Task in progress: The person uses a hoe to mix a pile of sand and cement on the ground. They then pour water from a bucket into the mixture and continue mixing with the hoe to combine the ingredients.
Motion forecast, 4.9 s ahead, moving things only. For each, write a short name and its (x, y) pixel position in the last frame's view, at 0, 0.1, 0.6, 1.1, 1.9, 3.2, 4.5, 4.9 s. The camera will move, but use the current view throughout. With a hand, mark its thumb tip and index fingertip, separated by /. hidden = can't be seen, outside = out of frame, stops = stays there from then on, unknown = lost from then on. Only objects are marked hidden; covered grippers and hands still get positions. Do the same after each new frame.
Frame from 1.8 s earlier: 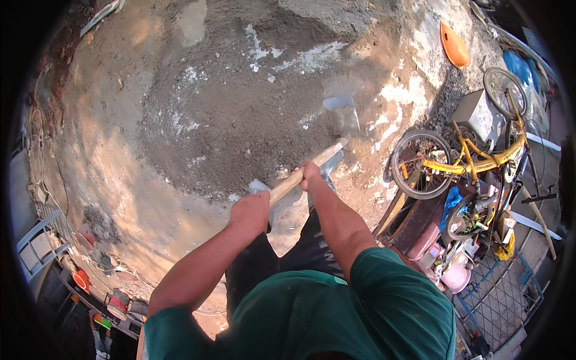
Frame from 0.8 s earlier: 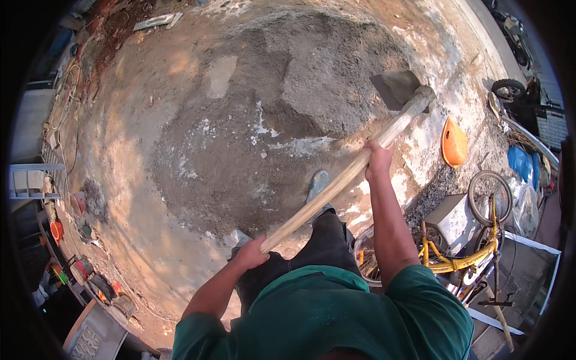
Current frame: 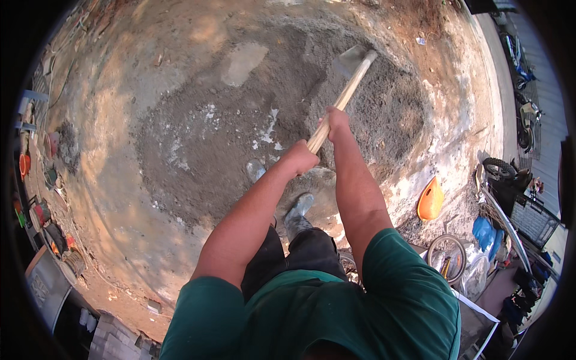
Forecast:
wooden-handled hoe: (342, 101) (305, 106) (265, 139) (354, 74) (384, 67) (311, 92) (296, 93) (243, 174)
left hand: (313, 161)/(309, 154) (289, 168)/(286, 164) (209, 291)/(199, 281) (327, 125)/(320, 117) (313, 164)/(305, 151) (300, 152)/(294, 149) (272, 158)/(266, 150) (231, 281)/(221, 273)
right hand: (326, 107)/(330, 109) (291, 114)/(293, 117) (250, 151)/(253, 146) (347, 68)/(352, 69) (395, 41)/(394, 42) (307, 87)/(313, 88) (288, 105)/(292, 106) (228, 207)/(235, 204)

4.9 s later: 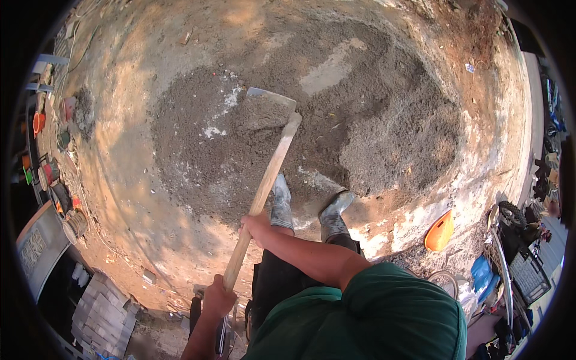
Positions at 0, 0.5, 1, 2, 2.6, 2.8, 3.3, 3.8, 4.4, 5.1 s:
wooden-handled hoe: (265, 187) (305, 104) (261, 209) (326, 178) (404, 156) (479, 163) (286, 199) (427, 130) (324, 173) (395, 112)
left hand: (231, 293)/(223, 284) (285, 195)/(276, 183) (247, 314)/(237, 305) (279, 261)/(274, 248) (269, 257)/(263, 247) (381, 223)/(380, 206) (223, 319)/(219, 308) (372, 207)/(367, 188) (274, 262)/(266, 247) (347, 186)/(341, 167)
right hand: (242, 218)/(250, 215) (292, 117)/(303, 111) (256, 199)/(258, 199) (327, 158)/(326, 159) (375, 193)/(380, 183) (498, 132)/(494, 131) (262, 221)/(271, 213) (426, 112)/(434, 113) (316, 166)/(329, 163) (383, 111)/(387, 112)

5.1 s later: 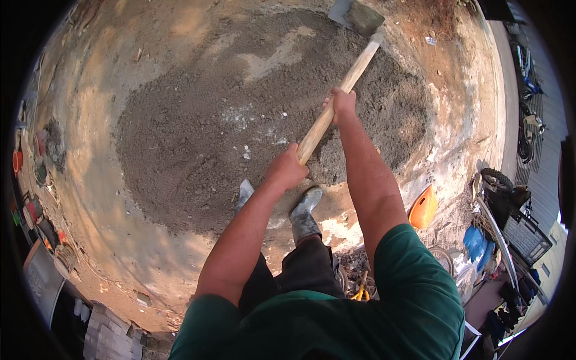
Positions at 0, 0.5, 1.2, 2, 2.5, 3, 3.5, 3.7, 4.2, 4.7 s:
wooden-handled hoe: (344, 90) (242, 185) (377, 107) (188, 269) (204, 164) (218, 214) (188, 269) (312, 272) (371, 179) (236, 249)
left hand: (301, 175)/(293, 157) (217, 279)/(208, 265) (319, 241)/(311, 217) outside/(224, 355) (253, 274)/(241, 259) (231, 290)/(232, 288) (224, 358)/(213, 348) (261, 300)/(249, 288) (336, 258)/(331, 243) (190, 350)/(184, 337)
right hand: (332, 92)/(338, 93) (232, 188)/(236, 189) (380, 47)/(376, 29) (182, 227)/(189, 221) (193, 151)/(202, 133) (223, 190)/(228, 188) (184, 287)/(181, 276) (320, 324)/(321, 281) (362, 172)/(363, 170) (240, 217)/(242, 217)

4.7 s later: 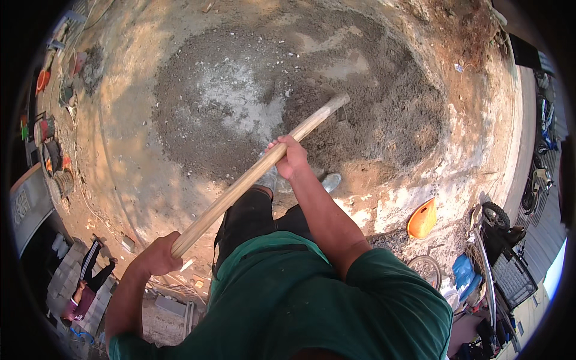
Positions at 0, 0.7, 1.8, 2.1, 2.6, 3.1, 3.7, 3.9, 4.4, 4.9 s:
wooden-handled hoe: (273, 156) (473, 139) (314, 124) (442, 131) (298, 152) (283, 164) (357, 164) (300, 163) (389, 169) (365, 172)
left hand: (180, 261)/(179, 245) (423, 174)/(421, 158) (206, 256)/(200, 247) (360, 187)/(358, 168) (259, 223)/(255, 215) (196, 287)/(190, 272) (305, 198)/(304, 186) (234, 229)/(231, 216) (294, 225)/(294, 208) (326, 204)/(324, 194)
right hand: (280, 138)/(281, 139) (468, 130)/(473, 131) (294, 168)/(295, 150) (458, 108)/(457, 108) (303, 135)/(303, 136) (257, 183)/(272, 164) (363, 152)/(363, 153) (296, 151)/(299, 152) (380, 172)/(387, 167) (354, 168)/(354, 169)

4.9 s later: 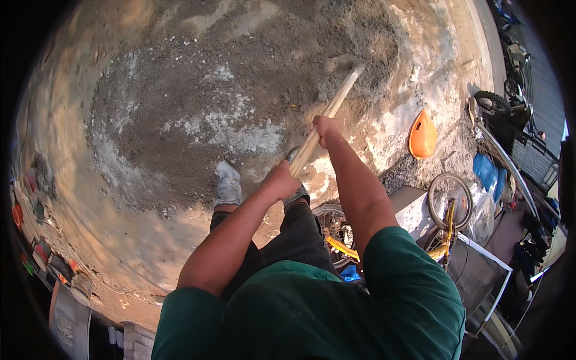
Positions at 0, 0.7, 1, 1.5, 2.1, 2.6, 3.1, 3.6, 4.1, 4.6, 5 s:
wooden-handled hoe: (327, 117) (216, 171) (368, 121) (307, 147) (154, 231) (287, 180) (193, 221) (144, 250) (304, 194) (347, 221) (349, 213)
left hand: (296, 181)/(290, 169) (177, 346)/(163, 328) (297, 253)/(256, 221) (292, 172)/(285, 168) (109, 350)/(102, 344) (256, 224)/(249, 218) (163, 278)/(155, 276) (139, 340)/(136, 330) (142, 270)/(142, 265) (239, 240)/(224, 240) (238, 229)/(225, 228)
right hand: (314, 119)/(315, 120) (192, 189)/(196, 181) (360, 89)/(358, 90) (317, 128)/(315, 130) (152, 211)/(162, 207) (307, 154)/(306, 155) (217, 176)/(217, 178) (139, 216)/(158, 193) (321, 172)/(336, 170) (361, 199)/(363, 205) (364, 193)/(364, 196)

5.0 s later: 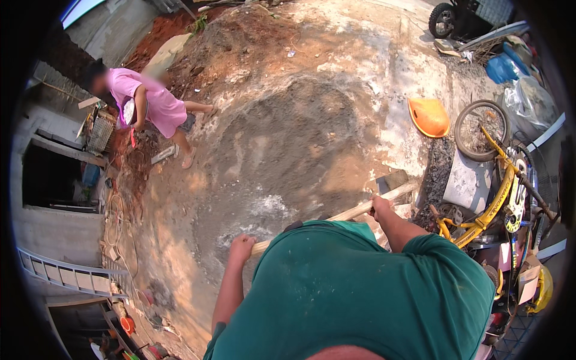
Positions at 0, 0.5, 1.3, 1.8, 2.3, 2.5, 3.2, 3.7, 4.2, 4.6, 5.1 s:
wooden-handled hoe: (349, 214) (318, 209) (286, 117) (279, 117) (275, 193) (269, 214) (264, 159) (254, 192) (272, 168) (253, 232) (243, 215)
left hand: (254, 240)/(251, 243) (230, 236)/(229, 237) (268, 204)/(267, 203) (279, 157)/(275, 158) (266, 256)/(262, 256) (279, 293)/(271, 293) (272, 200)/(269, 201) (289, 263)/(282, 265) (274, 201)/(273, 200) (241, 279)/(239, 273) (227, 284)/(215, 278)
right hand: (370, 197)/(380, 200) (347, 188)/(361, 190) (284, 101)/(293, 95) (282, 116)/(286, 112) (272, 205)/(279, 201) (264, 233)/(268, 226) (269, 169)/(273, 167) (256, 224)/(259, 219) (282, 168)/(283, 168) (264, 222)/(266, 223) (254, 199)/(256, 199)

